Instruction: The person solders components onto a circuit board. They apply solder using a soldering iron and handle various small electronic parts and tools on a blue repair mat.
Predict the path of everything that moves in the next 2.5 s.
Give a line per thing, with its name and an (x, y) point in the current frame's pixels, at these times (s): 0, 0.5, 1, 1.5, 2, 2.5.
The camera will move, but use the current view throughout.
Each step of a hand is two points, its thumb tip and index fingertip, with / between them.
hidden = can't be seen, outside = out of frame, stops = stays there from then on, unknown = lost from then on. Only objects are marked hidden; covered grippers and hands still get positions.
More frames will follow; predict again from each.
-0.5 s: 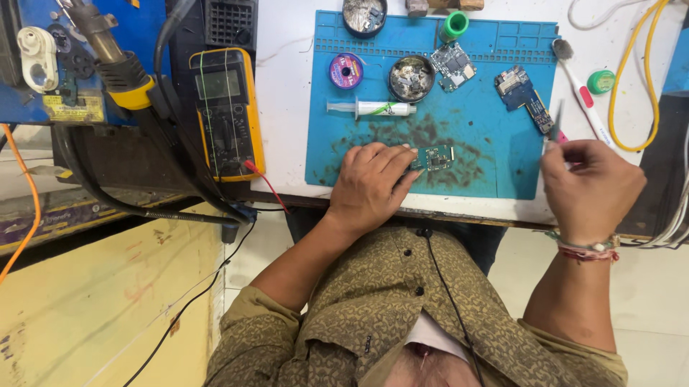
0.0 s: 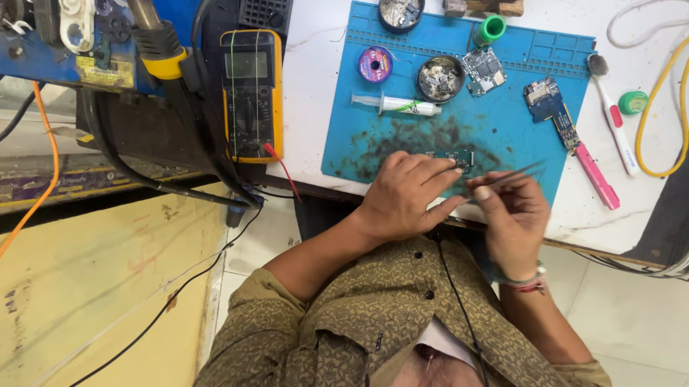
metal tweezers: (504, 180) (492, 189) (460, 198) (462, 225) (453, 247) (510, 196)
left hand: (456, 201)/(453, 173) (462, 205)/(453, 198) (436, 183)/(439, 179) (420, 208)/(414, 205) (412, 243)/(413, 238) (450, 192)/(452, 145)
right hand: (486, 189)/(495, 180) (504, 183)/(508, 169) (472, 215)/(469, 198) (468, 227)/(454, 212) (452, 244)/(442, 235) (486, 180)/(497, 176)

